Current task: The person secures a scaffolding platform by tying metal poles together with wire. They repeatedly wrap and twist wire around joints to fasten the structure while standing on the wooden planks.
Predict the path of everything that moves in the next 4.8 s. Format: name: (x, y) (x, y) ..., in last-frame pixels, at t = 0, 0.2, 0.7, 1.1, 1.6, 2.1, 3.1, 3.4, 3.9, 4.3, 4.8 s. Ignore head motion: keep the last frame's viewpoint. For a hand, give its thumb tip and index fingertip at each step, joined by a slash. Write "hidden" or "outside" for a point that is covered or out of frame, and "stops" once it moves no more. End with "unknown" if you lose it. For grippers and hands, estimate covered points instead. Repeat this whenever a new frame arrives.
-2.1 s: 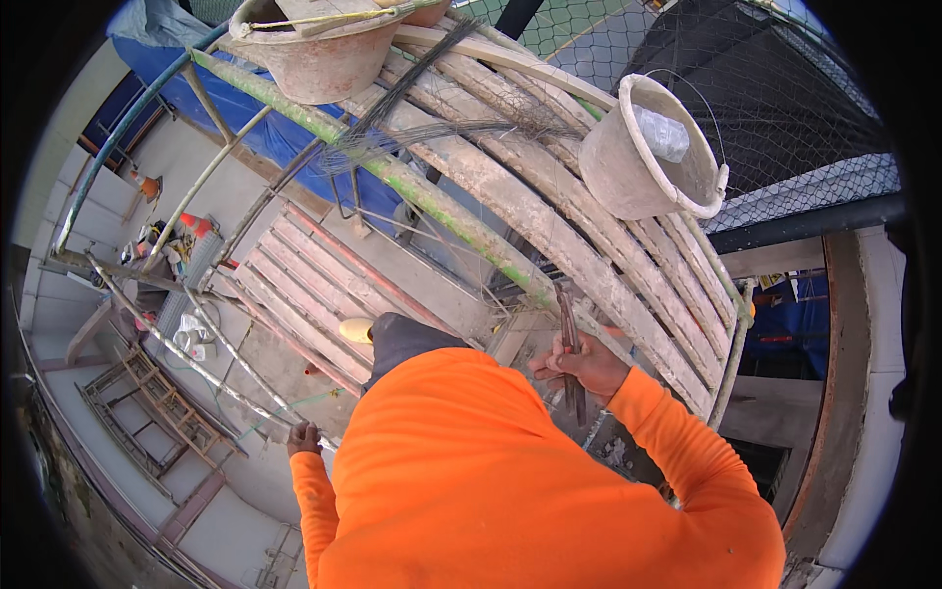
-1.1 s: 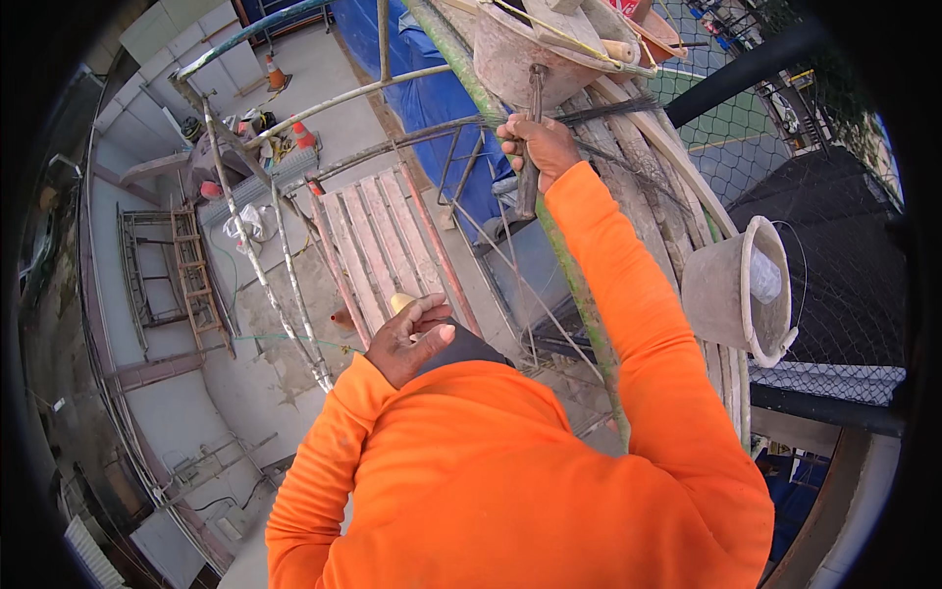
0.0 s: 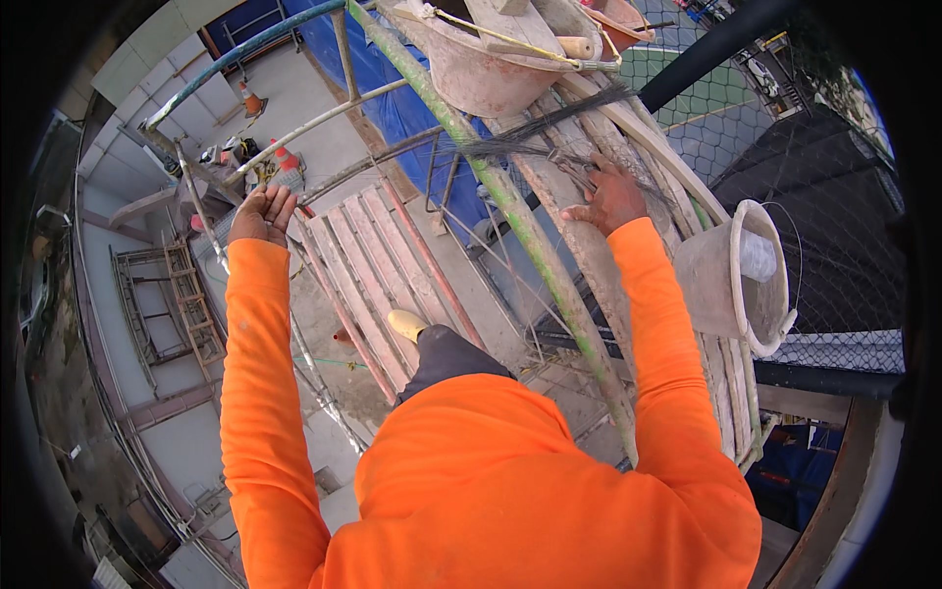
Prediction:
metal pincers with orange bands: (592, 181) (595, 162) (651, 146) (375, 346) (380, 391) (366, 388) (380, 404) (376, 411) (356, 380) (359, 373) (373, 389)
left hand: (258, 195)/(263, 185) (277, 151)/(284, 144) (333, 347)/(323, 338) (359, 430)/(327, 428) (370, 379)/(373, 386) (352, 375)/(365, 383) (375, 420)/(388, 425) (369, 405)/(377, 412) (344, 374)/(351, 372) (347, 369)/(362, 366) (357, 384)/(369, 379)
right hand: (571, 196)/(592, 173) (592, 190)/(599, 174) (646, 156)/(654, 145) (415, 351)/(396, 336) (403, 382)/(394, 382) (384, 375)/(373, 373) (399, 414)/(391, 408) (397, 424)/(387, 422) (375, 363)/(357, 349) (370, 347)/(362, 348) (393, 383)/(399, 388)

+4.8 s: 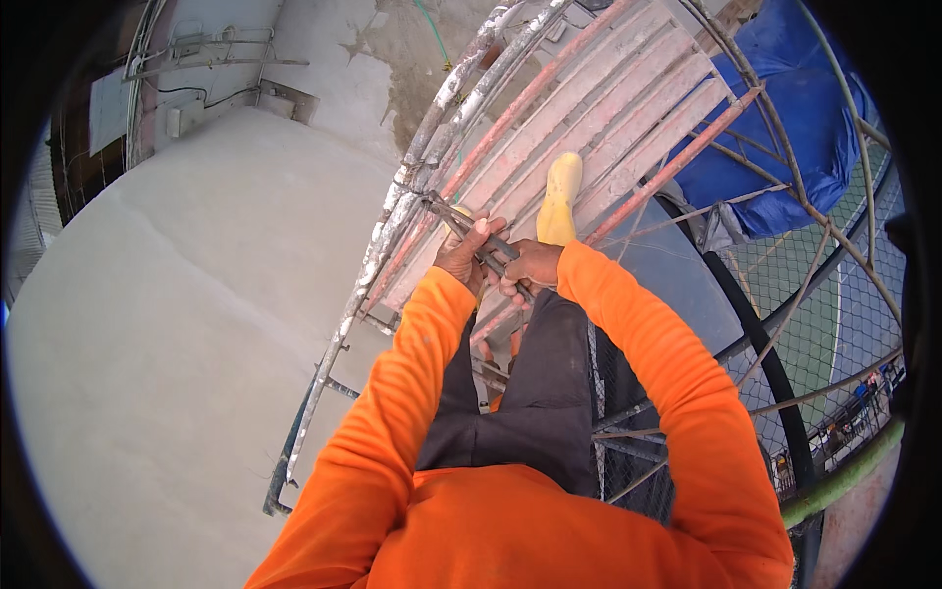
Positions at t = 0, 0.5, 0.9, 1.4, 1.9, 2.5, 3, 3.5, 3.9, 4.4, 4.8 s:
metal pincers with orange bands: (475, 241) (479, 217) (480, 229) (479, 230) (478, 224) (480, 233) (484, 260) (486, 314) (503, 324) (471, 364) (651, 501)
left hand: (474, 219)/(485, 215) (477, 185)/(487, 199) (484, 189)/(487, 207) (478, 193)/(483, 206) (478, 196)/(490, 193) (479, 195)/(482, 210) (466, 240)/(439, 232) (417, 305)/(412, 292) (371, 376)/(363, 370) (199, 336)/(190, 333) (418, 309)/(414, 270)
right hand: (503, 281)/(497, 283) (529, 255)/(539, 209) (528, 271)/(518, 256) (512, 278)/(526, 249) (526, 264)/(523, 240) (500, 279)/(510, 270) (503, 312)/(482, 309) (515, 385)/(495, 359) (541, 417)/(517, 401) (497, 459)/(473, 436) (585, 569)/(602, 566)

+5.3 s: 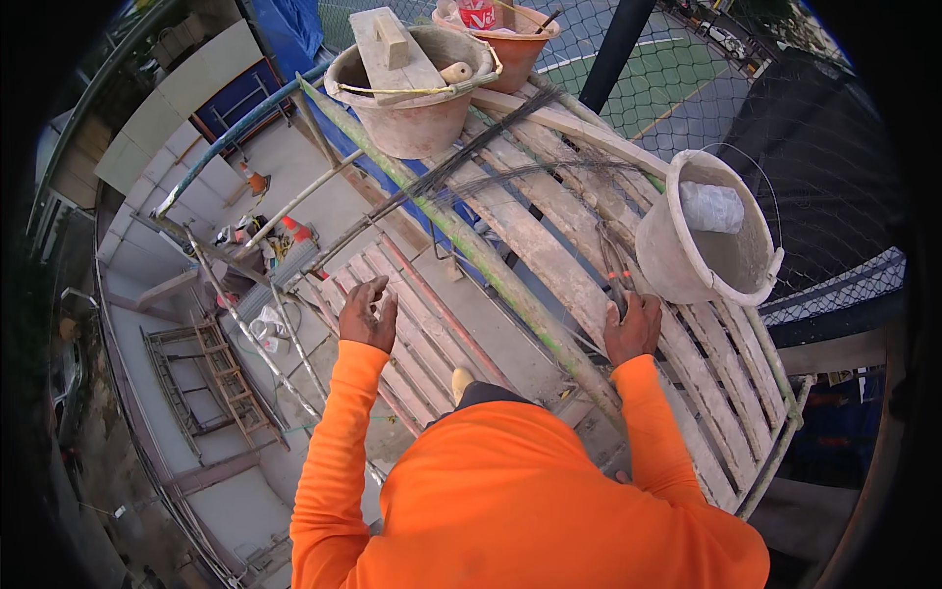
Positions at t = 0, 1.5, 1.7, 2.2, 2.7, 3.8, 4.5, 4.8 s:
metal pincers with orange bands: (617, 274) (633, 258) stops
short length of tie wire: hidden hidden hidden (312, 379) (238, 403) (274, 486) (295, 525) (301, 513)
left hand: (391, 300)/(382, 283) (260, 292)/(264, 296) (182, 389)/(188, 390) (340, 425)/(334, 423) (227, 466)/(194, 456) (219, 503)/(222, 489) (200, 556)/(199, 546) (230, 539)/(232, 522)
right hand: (613, 310)/(628, 295) (451, 182)/(451, 155) (454, 178)/(455, 151) (280, 314)/(286, 317) (251, 411)/(249, 416) (304, 475)/(303, 474) (377, 477)/(378, 475) (292, 402)/(299, 397)

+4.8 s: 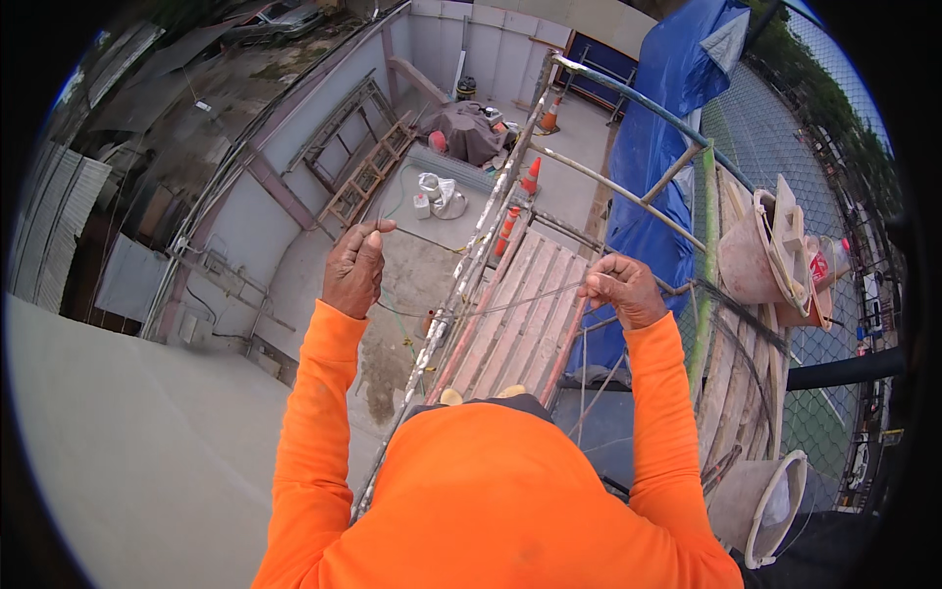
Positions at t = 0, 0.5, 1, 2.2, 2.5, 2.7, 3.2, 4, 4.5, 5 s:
short length of tie wire: (464, 312) (465, 348) (468, 352) (436, 305) (432, 308) (432, 326) (449, 373) (453, 308) (442, 315) (448, 319)
left hand: (375, 234)/(390, 231) (453, 273)/(466, 261) (456, 268)/(465, 269) (392, 232)/(401, 233) (402, 236)/(412, 239) (401, 255)/(411, 259) (429, 339)/(437, 343) (466, 392)/(443, 375) (429, 328)/(428, 323) (425, 346)/(423, 351)
right hand: (591, 273)/(585, 276) (459, 281)/(452, 263) (457, 309)/(457, 288) (487, 309)/(470, 337) (456, 321)/(440, 325) (443, 350)/(448, 348) (464, 377)/(453, 372) (472, 302)/(468, 301) (460, 312)/(454, 309) (459, 322)/(457, 319)

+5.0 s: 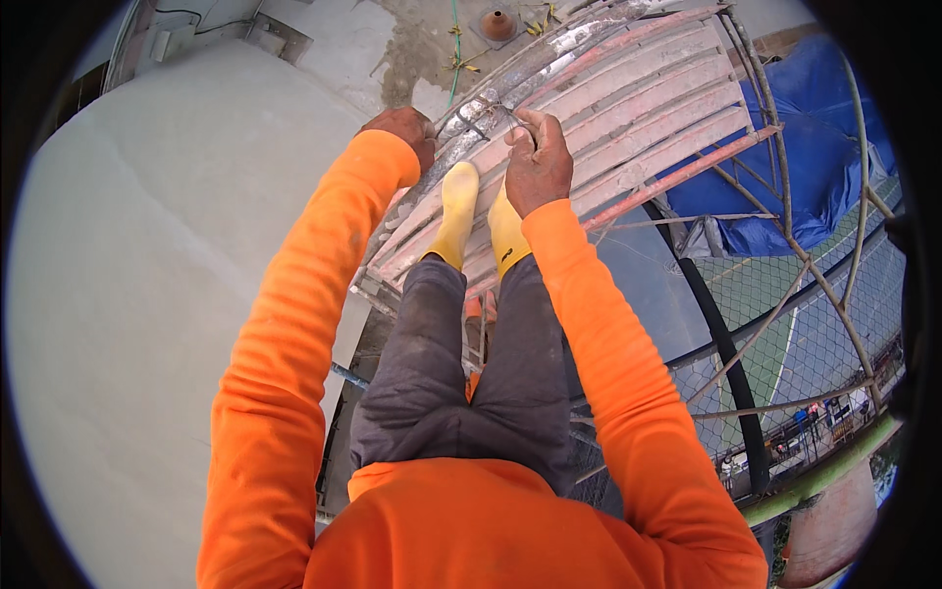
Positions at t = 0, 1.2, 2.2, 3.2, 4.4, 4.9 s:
short length of tie wire: (497, 106) (483, 102) (574, 111) (539, 164) (617, 500) (601, 415)
left hand: (428, 144)/(424, 145) (426, 120)/(414, 117) (477, 109)/(467, 85) (456, 203)/(447, 183) (690, 522)/(693, 459) (666, 354)/(645, 331)
right hand: (519, 129)/(519, 116) (516, 113)/(520, 99) (617, 161)/(617, 155) (572, 217)/(565, 211) (596, 498)/(607, 491) (577, 460)/(594, 435)

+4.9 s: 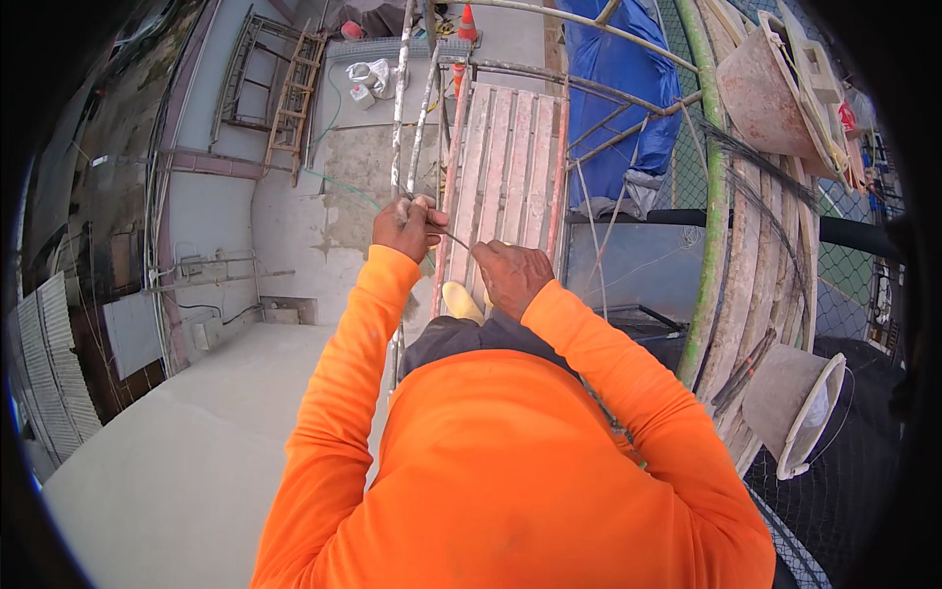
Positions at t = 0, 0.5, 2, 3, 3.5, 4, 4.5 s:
short length of tie wire: (456, 240) (423, 304) (553, 321) (720, 350) (774, 368) (805, 377) (822, 354)
thin bundle of tie wires: (776, 228) (776, 228) (776, 228) (790, 256) (804, 237) (787, 247) (793, 274)
left hand: (421, 200)/(432, 208) (392, 296)/(395, 301) (391, 285)/(381, 270) (759, 228)/(765, 215) (771, 194)/(766, 183) (770, 232)/(765, 232) (791, 276)/(790, 259)
right hand: (488, 272)/(478, 255) (460, 310)/(457, 309) (558, 331)/(558, 326) (707, 363)/(702, 357) (775, 363)/(777, 363) (792, 396)/(803, 394) (797, 389)/(808, 388)

